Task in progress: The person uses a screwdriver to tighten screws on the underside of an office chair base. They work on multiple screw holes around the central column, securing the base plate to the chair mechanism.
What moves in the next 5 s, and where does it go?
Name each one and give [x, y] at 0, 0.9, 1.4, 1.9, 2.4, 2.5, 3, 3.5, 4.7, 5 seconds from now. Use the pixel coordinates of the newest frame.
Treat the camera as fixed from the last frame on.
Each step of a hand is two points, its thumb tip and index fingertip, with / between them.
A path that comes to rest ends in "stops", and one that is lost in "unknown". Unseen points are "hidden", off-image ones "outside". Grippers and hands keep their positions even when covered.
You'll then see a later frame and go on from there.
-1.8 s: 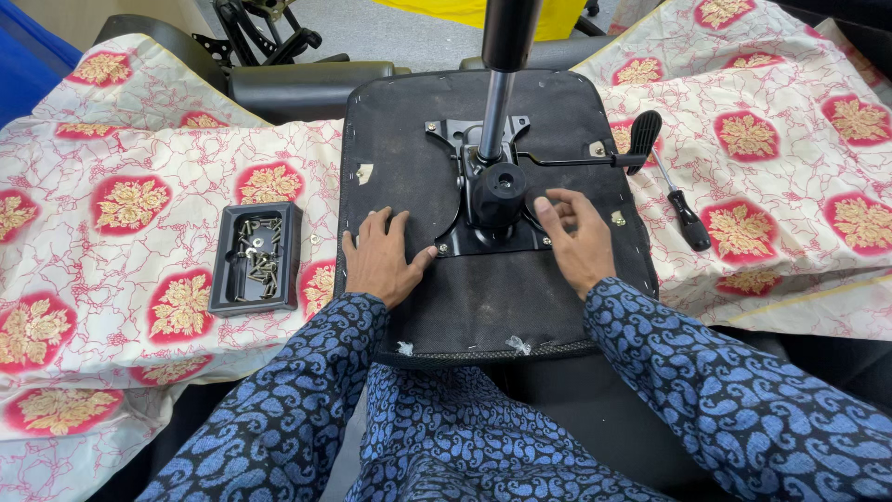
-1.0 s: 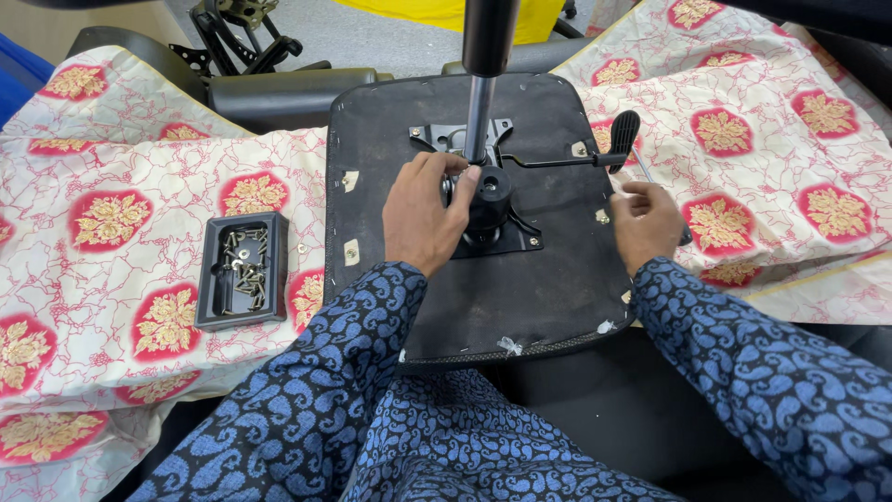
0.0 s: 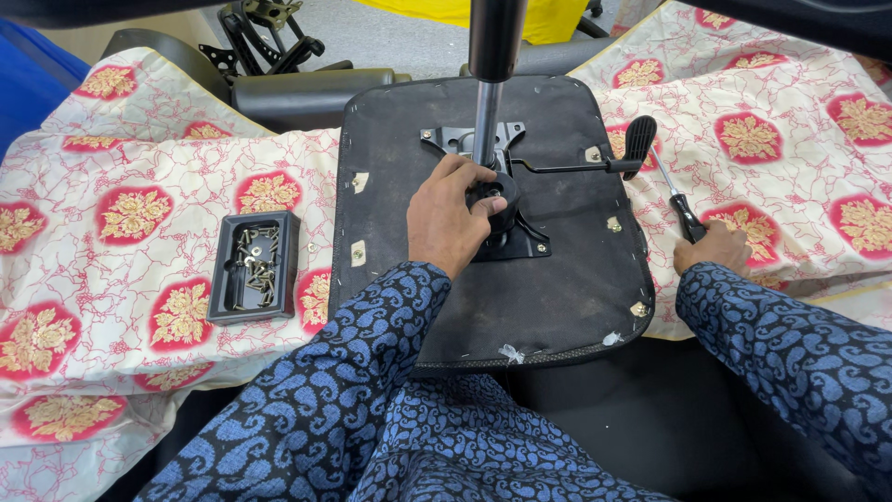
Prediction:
small black-handled screwdriver: [680, 205] [699, 211] [714, 240] [657, 221] [636, 220] [636, 220] [628, 227] [635, 261] stops
large black-handled screwdriver: hidden hidden hidden hidden hidden hidden hidden [730, 187] [580, 210] [573, 213]
left hand: [504, 202]/[490, 180] [500, 206]/[487, 182] [497, 207]/[483, 183] [498, 206]/[485, 181] [496, 207]/[483, 181] [496, 206]/[483, 181] [495, 206]/[482, 180] [494, 205]/[481, 180] [449, 293]/[433, 231] [449, 294]/[433, 231]
right hand: [679, 246]/[706, 228] [767, 258]/[726, 260] [725, 294]/[737, 304] [680, 238]/[683, 250] [635, 233]/[643, 226] [635, 233]/[643, 228] [638, 232]/[645, 217] [807, 189]/[812, 196] [574, 190]/[615, 151] [564, 192]/[602, 149]

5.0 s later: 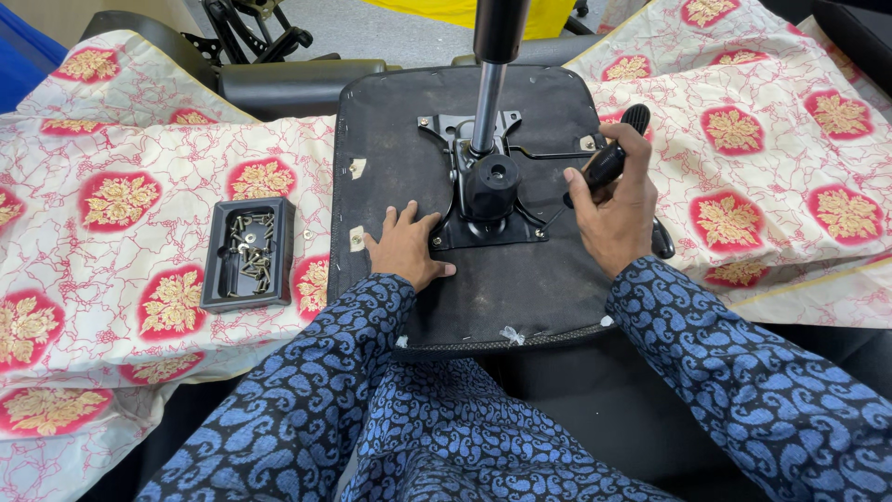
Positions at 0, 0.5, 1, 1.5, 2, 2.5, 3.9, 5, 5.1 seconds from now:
large black-handled screwdriver: [578, 191] [569, 182] [567, 179] [563, 175] [575, 179] [573, 179] [582, 176] [572, 182] [573, 179]
left hand: [452, 276]/[435, 215] [447, 294]/[436, 217] [449, 291]/[438, 215] [449, 290]/[437, 215] [448, 290]/[436, 217] [447, 291]/[436, 218] [528, 309]/[541, 230] [456, 297]/[447, 229] [459, 298]/[448, 233]
right hand: [570, 172]/[609, 128] [570, 149]/[595, 107] [565, 146]/[586, 108] [559, 129]/[575, 111] [595, 127]/[600, 109] [603, 134]/[602, 102] [614, 130]/[616, 109] [590, 137]/[599, 115] [601, 138]/[601, 114]

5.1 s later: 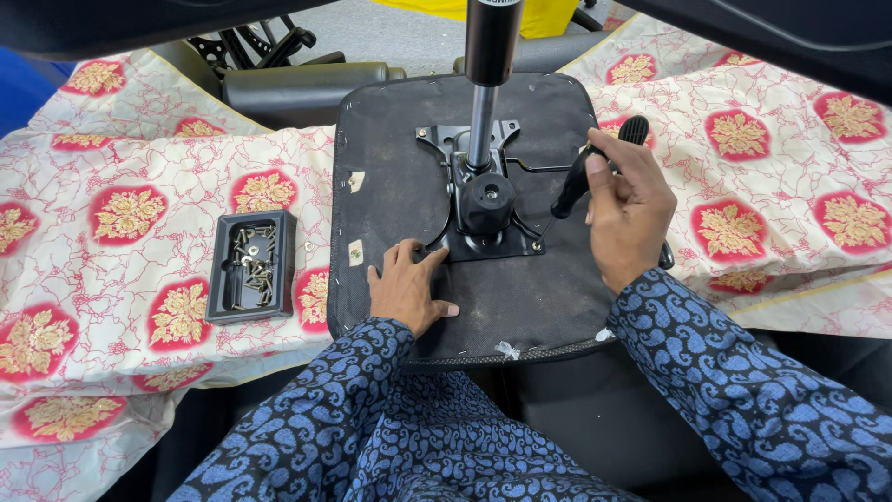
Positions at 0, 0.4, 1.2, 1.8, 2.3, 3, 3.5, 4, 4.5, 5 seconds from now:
right hand: [592, 162]/[591, 138] [579, 161]/[590, 142] [600, 170]/[600, 143] [597, 173]/[599, 152] [612, 168]/[607, 137] [584, 158]/[592, 148] [602, 157]/[599, 146] [614, 157]/[603, 138] [604, 154]/[593, 133] [592, 157]/[595, 129]

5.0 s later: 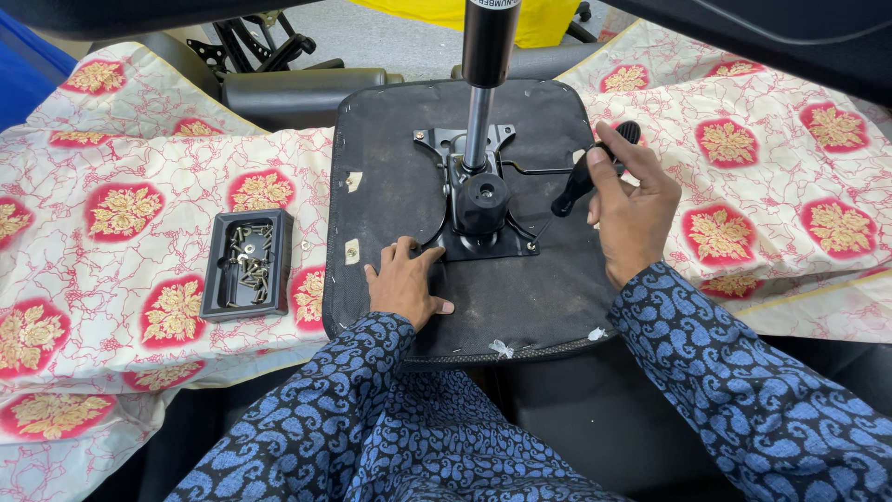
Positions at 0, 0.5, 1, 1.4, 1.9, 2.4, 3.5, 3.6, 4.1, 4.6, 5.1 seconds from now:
right hand: [592, 158]/[596, 131] [580, 149]/[586, 126] [589, 148]/[594, 136] [605, 151]/[594, 138] [601, 148]/[587, 133] [612, 157]/[608, 132] [591, 149]/[592, 139] [593, 149]/[592, 133] [588, 150]/[593, 139] [585, 151]/[590, 139] [580, 147]/[586, 135]

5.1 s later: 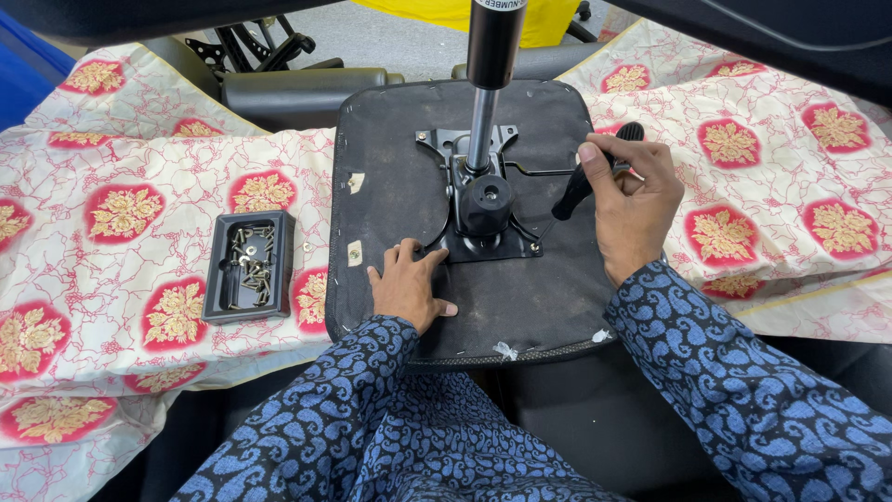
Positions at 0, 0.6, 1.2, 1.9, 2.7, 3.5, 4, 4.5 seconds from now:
right hand: [584, 148]/[590, 136] [594, 148]/[602, 134] [594, 137]/[604, 141] [594, 152]/[603, 137] [616, 158]/[608, 132] [604, 142]/[609, 128] [600, 149]/[604, 137] [615, 152]/[608, 128]

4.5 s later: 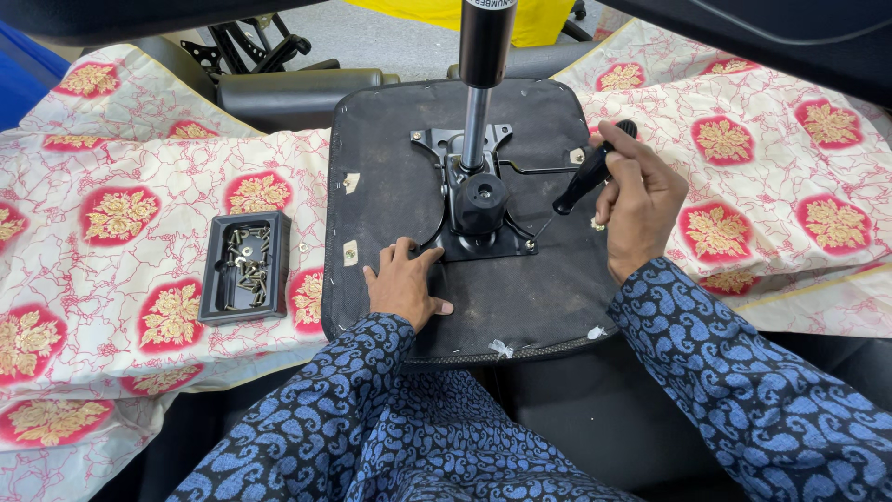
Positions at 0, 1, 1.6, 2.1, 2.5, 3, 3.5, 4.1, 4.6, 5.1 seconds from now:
right hand: [609, 149]/[602, 125] [589, 151]/[596, 129] [584, 146]/[590, 130] [586, 143]/[589, 129] [596, 144]/[591, 127] [605, 145]/[597, 122] [608, 145]/[599, 121] [614, 150]/[603, 124] [606, 148]/[607, 122] [599, 149]/[603, 126]

